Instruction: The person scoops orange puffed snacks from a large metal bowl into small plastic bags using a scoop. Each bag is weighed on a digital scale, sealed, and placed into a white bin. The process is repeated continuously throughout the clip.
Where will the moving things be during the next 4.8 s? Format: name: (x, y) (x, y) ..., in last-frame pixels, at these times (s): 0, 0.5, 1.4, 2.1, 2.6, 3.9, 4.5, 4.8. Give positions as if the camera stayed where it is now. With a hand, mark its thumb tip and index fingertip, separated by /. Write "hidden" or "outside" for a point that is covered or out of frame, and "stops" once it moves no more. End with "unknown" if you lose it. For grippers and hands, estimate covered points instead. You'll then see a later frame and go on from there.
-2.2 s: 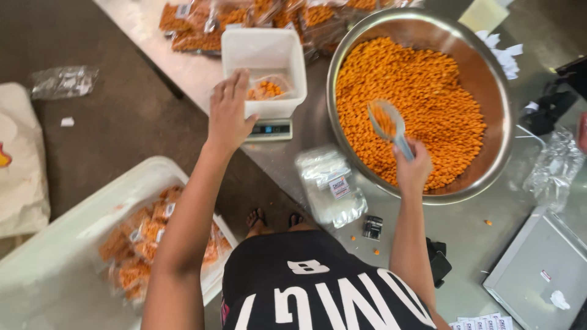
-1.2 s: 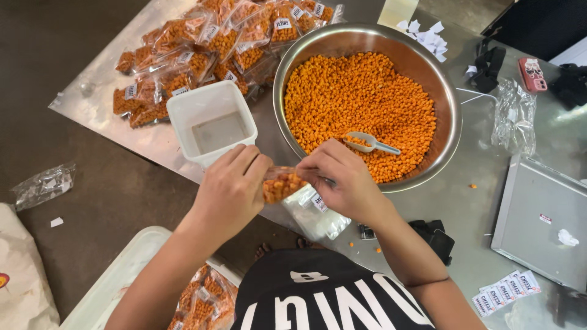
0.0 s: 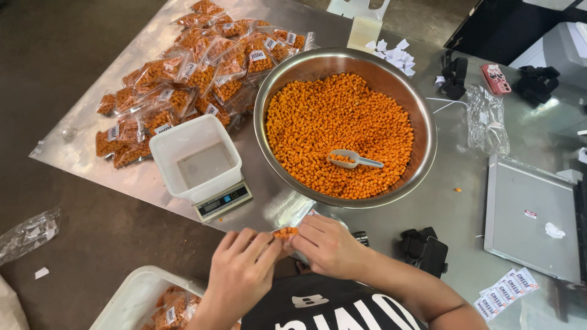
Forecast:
small grey plastic scoop: (352, 159) (352, 159) (352, 159) (352, 159) (352, 159) (351, 166) (302, 147) (338, 155)
small clear zip snack bag: (285, 236) (251, 286) hidden hidden hidden hidden hidden hidden
small clear zip snack bag: hidden hidden (301, 228) (296, 249) (262, 220) (268, 262) (253, 268) (287, 194)
left hand: (269, 257)/(272, 249) (239, 306)/(244, 296) (257, 259)/(257, 260) (296, 267)/(293, 270) (300, 250)/(302, 239) (290, 271)/(266, 232) (278, 275)/(239, 242) (303, 207)/(277, 169)
right hand: (299, 250)/(294, 241) (275, 289)/(268, 277) (299, 257)/(290, 246) (300, 266)/(307, 267) (296, 244)/(290, 234) (362, 174)/(366, 157) (313, 154)/(306, 149) (356, 167)/(348, 155)

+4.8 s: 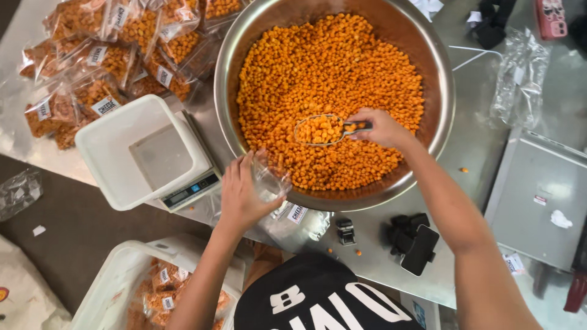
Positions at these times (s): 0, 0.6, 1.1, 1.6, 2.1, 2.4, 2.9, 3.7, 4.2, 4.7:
small grey plastic scoop: (327, 129) (321, 133) (370, 93) (303, 137) (321, 119) (313, 135) (410, 67) (359, 141) stops
small clear zip snack bag: (261, 183) (312, 138) (250, 123) (219, 168) (276, 148) (284, 137) (274, 96) (154, 155) stops
left hand: (281, 198)/(248, 153) (336, 150)/(308, 104) (279, 135)/(219, 102) (243, 171)/(187, 137) (310, 155)/(282, 107) (319, 145)/(287, 94) (290, 114)/(246, 73) (170, 149)/(103, 161) (132, 179)/(109, 167) (142, 177)/(118, 162)
right hand: (349, 139)/(342, 122) (342, 137)/(335, 125) (386, 93)/(382, 83) (313, 140)/(308, 125) (345, 122)/(338, 103) (327, 127)/(320, 117) (438, 101)/(449, 71) (367, 153)/(376, 140) stops

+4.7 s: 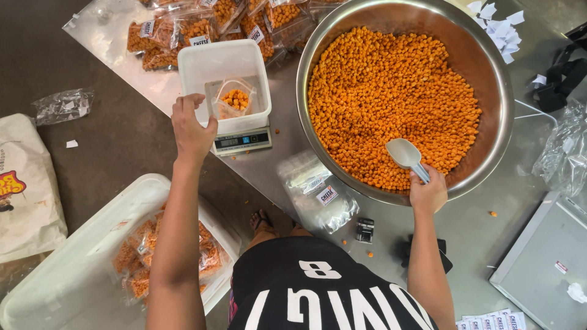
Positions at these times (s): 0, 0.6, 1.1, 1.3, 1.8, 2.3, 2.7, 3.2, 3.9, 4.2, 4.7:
small grey plastic scoop: (407, 157) (404, 158) (403, 160) (403, 160) (403, 159) (403, 157) (405, 157) (396, 160) (398, 154) (393, 151) (393, 151)
small clear zip snack bag: (234, 100) (257, 65) (290, 78) (286, 85) (297, 79) (227, 75) (238, 101) (238, 101) (247, 101) (279, 118) (296, 233)
left hand: (214, 115)/(203, 93) (257, 68)/(263, 59) (318, 83)/(328, 77) (310, 88)/(322, 81) (306, 72)/(341, 62) (203, 63)/(203, 58) (212, 115)/(208, 83) (189, 147)/(180, 133) (244, 94)/(245, 75) (266, 138)/(267, 130) (283, 227)/(287, 220)
right hand: (412, 170)/(422, 162) (410, 171)/(421, 164) (408, 172)/(418, 165) (408, 172)/(419, 165) (408, 172)/(418, 165) (409, 169)/(419, 162) (411, 169)/(422, 161) (403, 170)/(408, 159) (406, 165)/(416, 155) (358, 176)/(383, 150) (312, 232)/(310, 225)

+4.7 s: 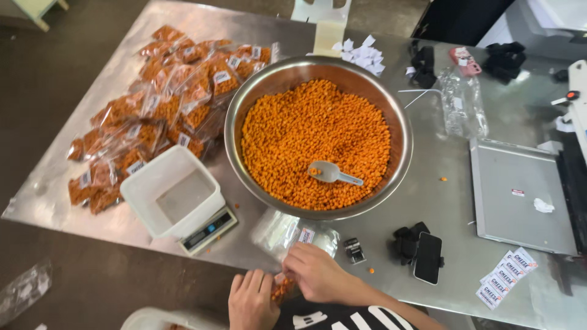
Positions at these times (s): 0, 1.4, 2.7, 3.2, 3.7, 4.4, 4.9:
small grey plastic scoop: (331, 173) (331, 173) (331, 173) (331, 173) (331, 173) (372, 113) (324, 146)
small clear zip snack bag: (281, 287) (244, 327) outside stops
small clear zip snack bag: (295, 237) (295, 237) (294, 281) (247, 275) (266, 275) (260, 273) (278, 175)
left hand: (271, 288)/(271, 281) outside (303, 302)/(298, 310) (296, 274)/(294, 270) (318, 307)/(310, 243) (276, 286)/(246, 259) (300, 188)/(277, 152)
right hand: (295, 278)/(289, 272) (272, 312)/(279, 296) (304, 298)/(307, 301) (296, 277)/(292, 265) (318, 269)/(299, 268) (384, 123)/(393, 120) (338, 151)/(346, 159)

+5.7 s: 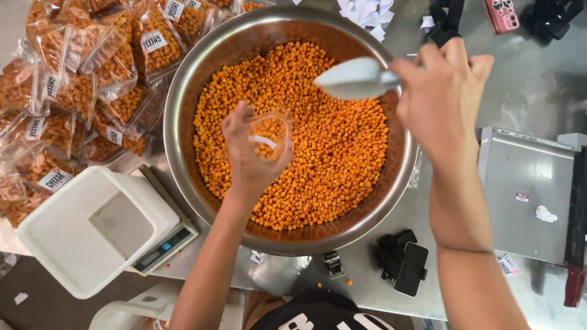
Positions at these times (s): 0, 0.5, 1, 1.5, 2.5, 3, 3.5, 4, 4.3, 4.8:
small grey plastic scoop: (358, 80) (277, 144) (303, 106) (294, 110) (326, 192) stops
small clear zip snack bag: (266, 139) (190, 168) (255, 146) (281, 130) (105, 170) (116, 241) stops
left hand: (285, 139)/(242, 101) (189, 156)/(128, 132) (278, 154)/(240, 105) (305, 134)/(264, 84) (114, 166)/(58, 153) (137, 249)/(69, 280) (178, 229)/(151, 250) (169, 237)/(147, 258) (182, 249)/(177, 245) (196, 239)/(195, 226)
right hand: (410, 82)/(397, 77) (296, 144)/(294, 150) (343, 83)/(330, 75) (317, 99)/(301, 68) (348, 185)/(350, 178) (349, 178)/(350, 175) (356, 180)/(357, 177) (360, 181)/(362, 178) (360, 180)/(361, 178) (358, 185)/(359, 182)

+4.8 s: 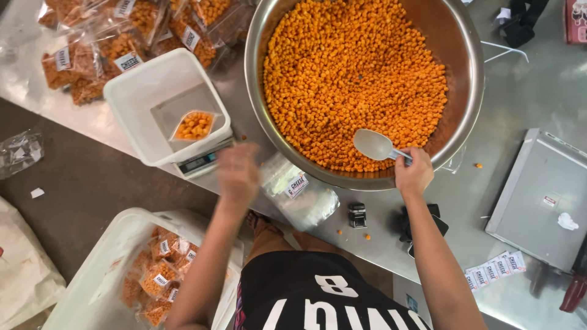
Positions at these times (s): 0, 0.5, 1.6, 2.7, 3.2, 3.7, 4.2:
small grey plastic scoop: (378, 146) (377, 154) (380, 142) (321, 94) (212, 93) (357, 121) (351, 139)
left hand: (250, 153)/(255, 139) (244, 137)/(244, 129) (243, 209)/(232, 202) (224, 286)/(215, 285) (225, 283)/(216, 283) (225, 286)/(217, 285) (327, 154)/(326, 142)
right hand: (400, 153)/(402, 150) (399, 162)/(402, 159) (401, 149)/(401, 143) (349, 105)/(344, 96) (239, 88)/(225, 82) (372, 129)/(376, 124) (366, 146)/(369, 142)

